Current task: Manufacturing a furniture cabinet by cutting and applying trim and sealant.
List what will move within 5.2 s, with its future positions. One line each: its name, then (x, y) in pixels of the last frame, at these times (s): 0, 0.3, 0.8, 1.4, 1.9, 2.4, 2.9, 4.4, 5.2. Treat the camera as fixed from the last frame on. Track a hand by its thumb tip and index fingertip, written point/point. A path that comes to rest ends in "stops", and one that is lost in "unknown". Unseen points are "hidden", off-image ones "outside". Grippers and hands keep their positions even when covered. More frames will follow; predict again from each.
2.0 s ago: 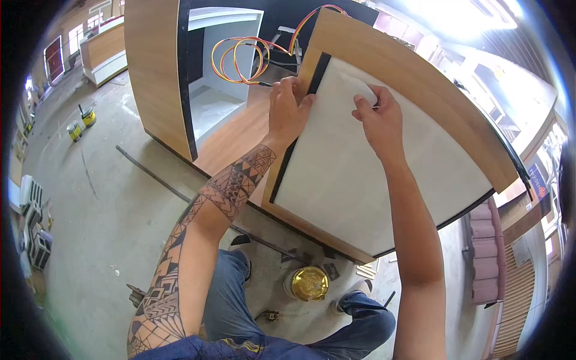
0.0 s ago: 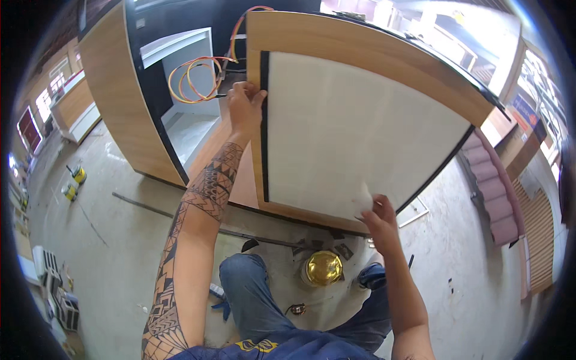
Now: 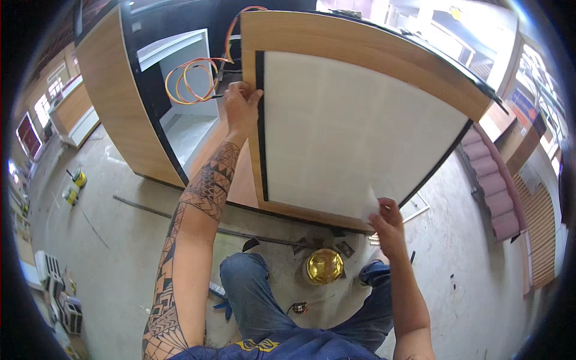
small white glue bottle: (370, 205) (422, 240) (429, 107) (403, 23) hidden hidden hidden hidden hidden
black trim strip: (220, 231) (220, 231) (220, 231) (220, 231) (220, 231) (220, 231) (220, 231) (332, 214) (311, 221)
left hand: (261, 91)/(248, 86) (259, 89)/(247, 89) (257, 95)/(247, 96) (261, 103)/(252, 103) (251, 115)/(246, 117) (239, 213)/(239, 213) (252, 246)/(252, 238) (336, 294)/(336, 283) (231, 286)/(227, 284)
right hand: (372, 212)/(375, 197) (421, 245)/(425, 232) (429, 122)/(436, 101) (401, 11)/(411, 24) (396, 24)/(419, 16) (366, 232)/(370, 222) (340, 277)/(343, 267) (390, 208)/(387, 205) (393, 225)/(381, 227)

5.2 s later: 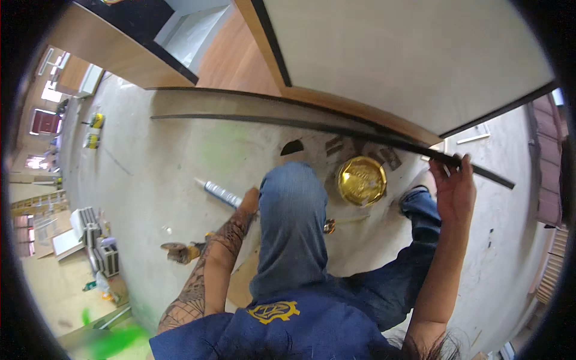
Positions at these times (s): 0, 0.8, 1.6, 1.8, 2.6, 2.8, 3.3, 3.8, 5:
black trim strip: (333, 130) (323, 138) (330, 123) (331, 123) (320, 117) (313, 112) (300, 104) (323, 105) (326, 104)
yellow pencil: hidden (257, 149) (258, 92) (260, 93) (266, 95) (268, 97) (260, 104) (286, 96) (285, 95)
left hand: (263, 195)/(260, 193) (259, 144)/(265, 146) (267, 90)/(266, 97) (269, 90)/(269, 97) (278, 94)/(276, 100) (278, 96)/(277, 100) (257, 97)/(270, 98) (292, 96)/(293, 92) (294, 94)/(292, 93)
right hand: (466, 155)/(449, 152) (416, 146)/(404, 142) (410, 126)/(401, 122) (412, 128)/(404, 125) (418, 131)/(410, 127) (421, 132)/(411, 126) (424, 129)/(416, 123) stops

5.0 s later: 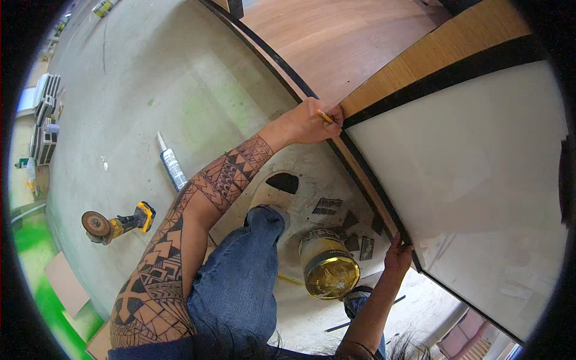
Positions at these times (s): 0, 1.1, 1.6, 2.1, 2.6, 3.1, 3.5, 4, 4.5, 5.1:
black trim strip: (346, 139) (345, 139) (344, 139) (302, 175) (288, 187) (295, 179) (279, 160) (283, 172) (291, 195) (288, 199)
yellow pencil: (326, 117) (324, 116) (322, 117) (279, 160) (256, 178) (230, 189) (180, 168) (177, 176) (175, 182) hidden
left hand: (337, 127)/(336, 123) (336, 128)/(336, 123) (334, 127)/(335, 125) (286, 165)/(289, 167) (264, 184)/(268, 181) (244, 188)/(252, 187) (190, 171)/(189, 173) (195, 204)/(191, 191) (196, 216)/(186, 201) (200, 225)/(196, 210)
right hand: (414, 243)/(410, 233) (412, 243)/(408, 233) (413, 243)/(409, 233) (400, 280)/(394, 268) (373, 280)/(364, 267) (373, 282)/(368, 271) (372, 278)/(364, 274) (332, 243)/(345, 232) (345, 275)/(352, 265) (336, 271)/(350, 265)

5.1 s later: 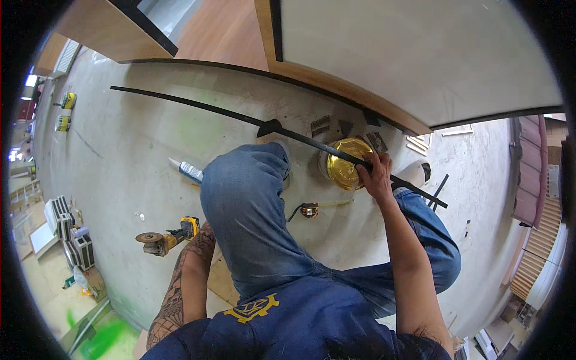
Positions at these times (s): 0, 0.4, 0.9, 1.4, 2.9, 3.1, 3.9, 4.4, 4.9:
black trim strip: (288, 133) (255, 120) (289, 126) (303, 130) (327, 142) stops
yellow cordless angle grinder: (168, 238) (168, 238) (168, 234) (123, 232) (314, 178) stops
left hand: (241, 207)/(233, 198) (217, 230)/(210, 233) (180, 222)/(176, 221) (133, 217)/(129, 212) (300, 178)/(291, 154) (306, 182)/(292, 158) stops
right hand: (362, 169)/(369, 157) (351, 160)/(358, 150) (361, 163)/(366, 154) (361, 161)/(366, 153) (355, 158)/(359, 151) stops

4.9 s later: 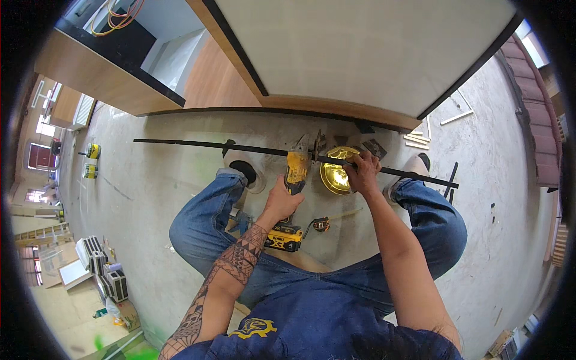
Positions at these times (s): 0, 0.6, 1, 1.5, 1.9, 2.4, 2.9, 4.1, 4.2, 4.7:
black trim strip: (320, 158) (320, 159) (320, 159) (321, 159) (322, 159) (321, 158) (322, 158) (330, 159) (330, 159) (388, 169)
yellow cordless angle grinder: (293, 184) (295, 184) (295, 184) (292, 185) (294, 184) (294, 184) (295, 183) (293, 185) (293, 184) (289, 172)

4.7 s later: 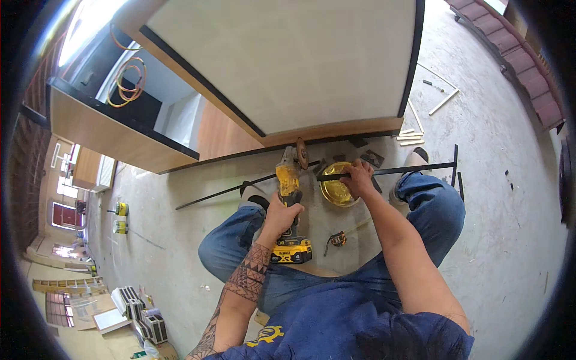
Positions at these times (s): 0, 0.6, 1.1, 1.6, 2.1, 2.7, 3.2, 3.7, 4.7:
black trim strip: (385, 172) (386, 172) (386, 173) (385, 172) (382, 170) (373, 161) (413, 156) (450, 166) (391, 172)
yellow cordless angle grinder: (289, 196) (296, 203) (298, 204) (298, 203) (253, 206) (134, 292) (215, 274) (229, 282) (202, 298)
left hand: (301, 207)/(290, 196) (308, 213)/(299, 206) (307, 212)/(297, 205) (307, 212)/(296, 205) (264, 207)/(260, 205) (129, 291)/(128, 288) (219, 268)/(211, 271) (230, 276)/(226, 281) (309, 218)/(295, 184)
right hand: (342, 179)/(344, 171) (343, 182)/(344, 173) (344, 183)/(344, 174) (342, 183)/(343, 174) (339, 172)/(339, 163) (334, 157)/(334, 150) (383, 153)/(384, 143) (410, 156)/(415, 143) (366, 174)/(364, 173)

